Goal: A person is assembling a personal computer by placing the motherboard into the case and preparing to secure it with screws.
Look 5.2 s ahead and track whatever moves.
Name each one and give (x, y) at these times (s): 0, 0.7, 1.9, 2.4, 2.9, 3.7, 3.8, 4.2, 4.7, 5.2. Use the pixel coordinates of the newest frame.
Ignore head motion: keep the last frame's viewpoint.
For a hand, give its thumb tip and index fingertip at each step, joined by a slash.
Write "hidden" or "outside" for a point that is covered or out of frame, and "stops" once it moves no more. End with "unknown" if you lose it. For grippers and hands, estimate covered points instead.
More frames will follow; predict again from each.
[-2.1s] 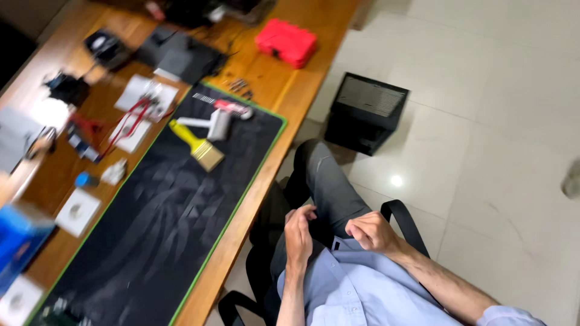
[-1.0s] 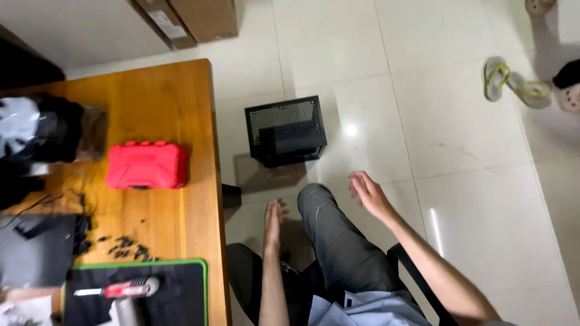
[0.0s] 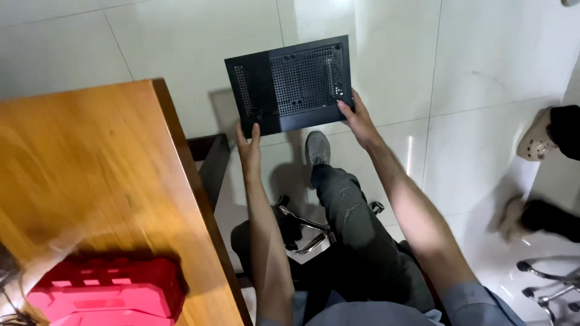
black computer case: (290, 86) (323, 111) outside outside outside outside outside outside outside outside
left hand: (256, 124)/(239, 123) (273, 180)/(253, 165) outside outside outside outside outside outside outside outside
right hand: (337, 98)/(345, 85) (388, 131)/(391, 103) unknown

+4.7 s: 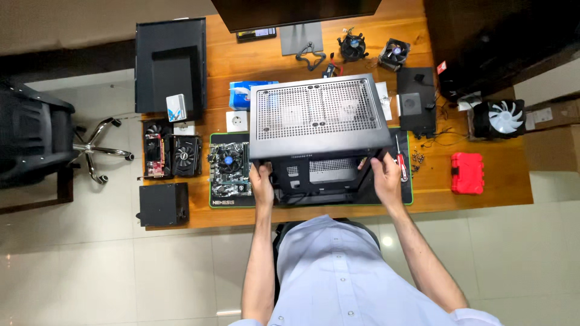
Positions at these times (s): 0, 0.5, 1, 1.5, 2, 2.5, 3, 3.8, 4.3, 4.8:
black computer case: (319, 145) (310, 155) (311, 171) (309, 177) (310, 175) (307, 177) (310, 171) (326, 181) (314, 177) (312, 178)
left hand: (260, 164)/(270, 166) (253, 130)/(261, 136) (263, 130)/(260, 137) (265, 138)/(265, 143) (358, 180)/(340, 167) (354, 182)/(342, 172) (335, 173)/(321, 164) (300, 175)/(301, 169) (283, 174)/(289, 167) (331, 179)/(326, 167)
right hand: (370, 158)/(365, 155) (358, 126)/(357, 132) (348, 133)/(349, 139) (346, 138)/(345, 144) (363, 185)/(360, 181) (360, 189)/(353, 192) (358, 187)/(357, 185) (350, 200)/(348, 196) (341, 200)/(343, 205) (359, 189)/(348, 192)

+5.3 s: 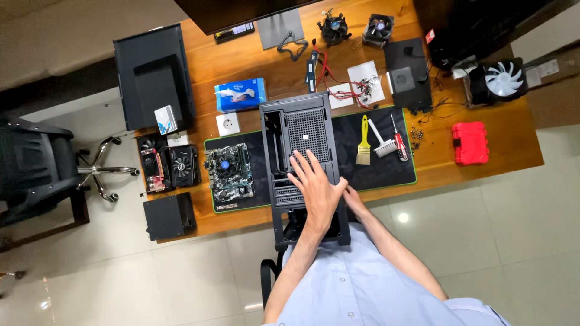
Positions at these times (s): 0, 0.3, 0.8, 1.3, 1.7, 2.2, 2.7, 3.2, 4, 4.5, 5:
black computer case: (304, 170) (296, 171) (286, 171) (281, 172) (284, 169) (308, 170) (312, 175) (310, 177) (307, 175) (306, 170) (307, 169)
left hand: (340, 183)/(308, 151) (333, 183)/(302, 151) (318, 185)/(283, 155) (298, 186)/(274, 159) (285, 188)/(265, 161) (280, 186)/(264, 157) (276, 190)/(263, 163) (272, 194)/(262, 169) (268, 190)/(257, 167) (272, 178)/(260, 166) (304, 190)/(303, 194)
right hand: (341, 186)/(340, 183) (332, 185)/(332, 184) (324, 189)/(321, 188) (323, 189)/(318, 192) (330, 191)/(326, 195) (354, 190)/(352, 194) (351, 195)/(354, 195) (345, 195)/(350, 196) (338, 191)/(345, 192) (338, 188)/(345, 186) (328, 195)/(330, 190)

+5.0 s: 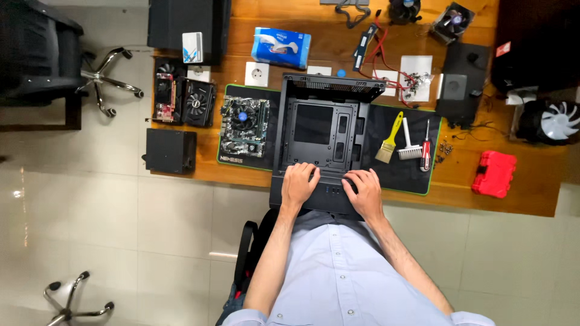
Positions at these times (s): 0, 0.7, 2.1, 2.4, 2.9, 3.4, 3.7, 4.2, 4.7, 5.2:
motherboard with CPU fan: (244, 126) (244, 126) (245, 127) (247, 130) (243, 131) (230, 125) (234, 125) (266, 127) (303, 128) (313, 133)
left hand: (319, 168)/(316, 171) (252, 159)/(261, 166) (230, 139)/(222, 138) (224, 137)/(224, 140) (217, 137)/(219, 139) (201, 139)/(206, 139) (203, 142)/(207, 141) (233, 143)/(235, 140) (270, 145)/(268, 140) (281, 147)/(279, 143)
right hand: (341, 181)/(344, 177) (327, 172)/(326, 168) (249, 143)/(270, 138) (263, 140)/(276, 141) (259, 141)/(270, 141) (242, 138)/(258, 135) (247, 138)/(263, 134) (284, 145)/(298, 138) (324, 150)/(335, 141) (333, 152)/(343, 145)

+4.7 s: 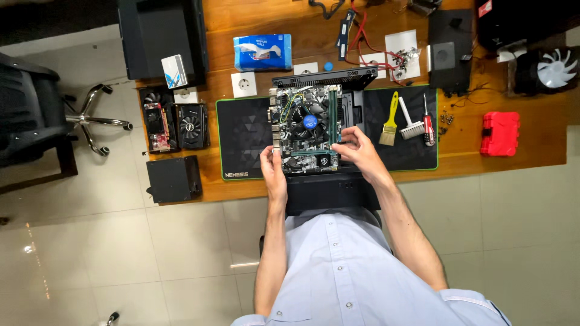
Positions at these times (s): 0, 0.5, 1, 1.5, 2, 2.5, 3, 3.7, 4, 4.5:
motherboard with CPU fan: (306, 129) (318, 130) (330, 128) (326, 126) (316, 126) (311, 126) (310, 124) stops
left hand: (277, 152)/(273, 148) (287, 151)/(284, 148) (301, 146)/(296, 145) (310, 144)/(299, 142) (301, 149)/(294, 148) (295, 152)/(293, 153) (293, 149)/(293, 149) (290, 138)/(290, 137) (289, 141)/(290, 142) (290, 143)/(291, 142)
right hand: (333, 146)/(342, 135) (342, 146)/(350, 136) (352, 142)/(358, 129) (347, 138)/(354, 128) (336, 137)/(342, 128) (330, 138)/(335, 130) (327, 136)/(332, 128) (324, 137)/(330, 131) (322, 136)/(328, 137) (322, 135)/(328, 129)

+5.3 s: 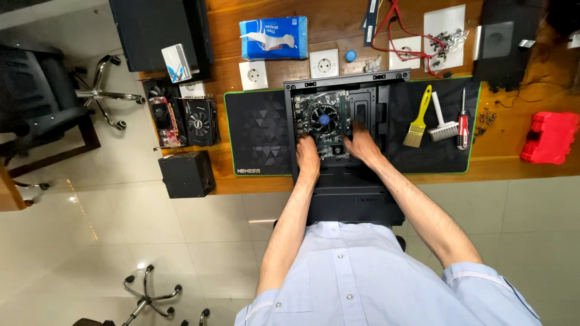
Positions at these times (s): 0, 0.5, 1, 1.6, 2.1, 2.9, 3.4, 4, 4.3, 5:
left hand: (308, 145)/(304, 141) (305, 143)/(304, 140) (304, 144)/(305, 142) (333, 165)/(338, 162) (336, 165)/(337, 156) (330, 164)/(318, 152) (332, 165)/(320, 151) (331, 161)/(321, 148) (334, 162)/(326, 155) (341, 177)/(337, 180)
right hand: (341, 137)/(347, 128) (340, 136)/(347, 128) (340, 137)/(347, 127) (341, 137)/(349, 126) (346, 131)/(352, 125) (346, 131)/(352, 124) (348, 130)/(353, 123) (349, 128)/(355, 122) (363, 138)/(360, 129) (365, 180)/(366, 178)

